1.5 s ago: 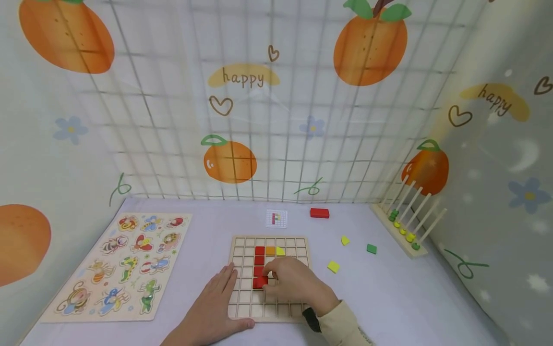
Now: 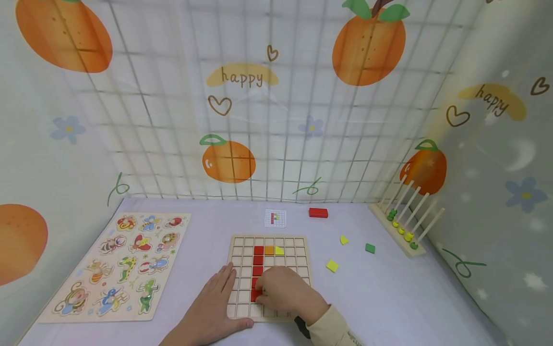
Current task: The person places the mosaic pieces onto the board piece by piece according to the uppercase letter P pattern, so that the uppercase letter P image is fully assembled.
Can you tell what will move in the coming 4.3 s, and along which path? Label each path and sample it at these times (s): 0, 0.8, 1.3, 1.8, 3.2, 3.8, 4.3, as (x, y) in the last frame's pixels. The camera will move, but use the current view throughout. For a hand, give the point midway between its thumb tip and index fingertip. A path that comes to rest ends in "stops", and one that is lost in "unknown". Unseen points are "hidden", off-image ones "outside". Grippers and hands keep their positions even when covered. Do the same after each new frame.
right hand: (256, 300) (255, 301) (254, 298) (293, 258) (368, 246) stops

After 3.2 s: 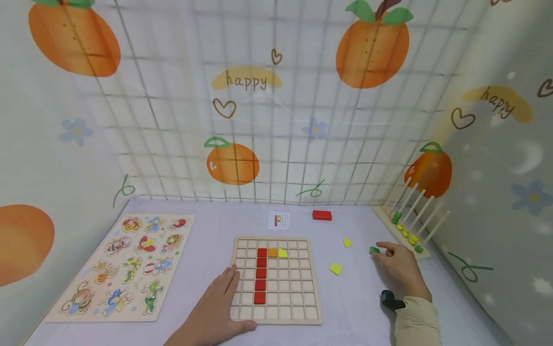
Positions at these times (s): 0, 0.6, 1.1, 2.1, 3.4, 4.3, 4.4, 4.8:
green square mosaic tile: (374, 251) (374, 250) (372, 251) (344, 242) (286, 261) (272, 271) stops
right hand: (372, 249) (372, 251) (370, 253) (341, 244) (283, 264) (269, 272) stops

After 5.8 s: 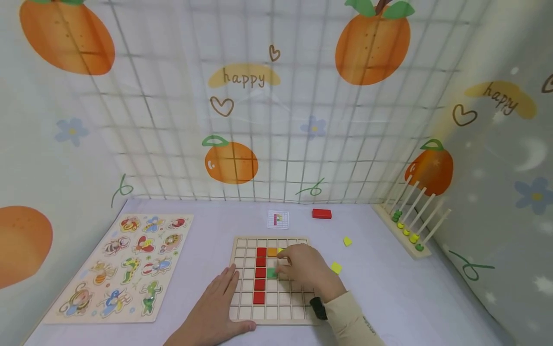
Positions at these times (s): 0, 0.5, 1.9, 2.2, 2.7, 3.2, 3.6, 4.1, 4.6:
yellow quarter-circle mosaic tile: (347, 241) hidden (350, 241) (349, 243) (337, 241) (327, 244) (315, 249) (303, 253) (288, 263)
right hand: (275, 264) (319, 242) (344, 242) (343, 243) (332, 242) (322, 245) (311, 251) (296, 257) (282, 266)

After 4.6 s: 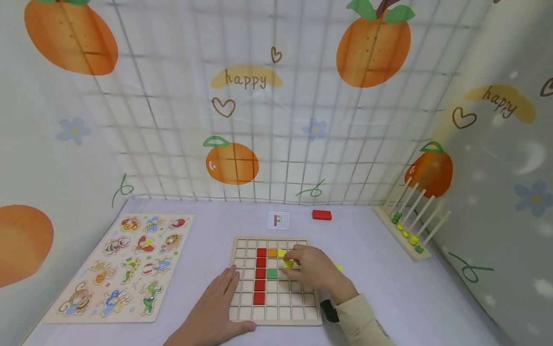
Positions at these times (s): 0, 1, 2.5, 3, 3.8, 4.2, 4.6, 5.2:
yellow quarter-circle mosaic tile: (289, 263) (285, 271) stops
yellow square mosaic tile: (338, 267) (338, 267) (338, 267) (338, 267) (338, 267) (336, 265) (335, 263) (332, 253)
right hand: (282, 267) (278, 275) (278, 275) (290, 265) (335, 265) (334, 268) (334, 265) (331, 255)

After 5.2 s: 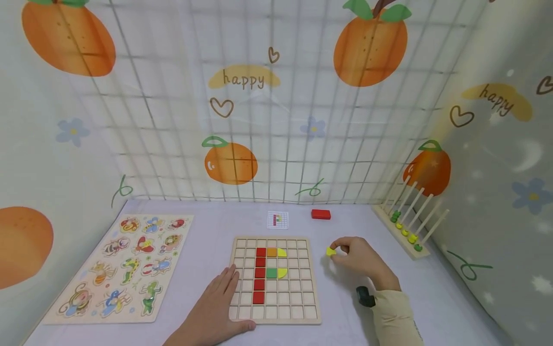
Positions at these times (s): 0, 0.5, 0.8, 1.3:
yellow square mosaic tile: (331, 252) (317, 251) (308, 251) hidden
right hand: (330, 254) (315, 254) (308, 254) unknown

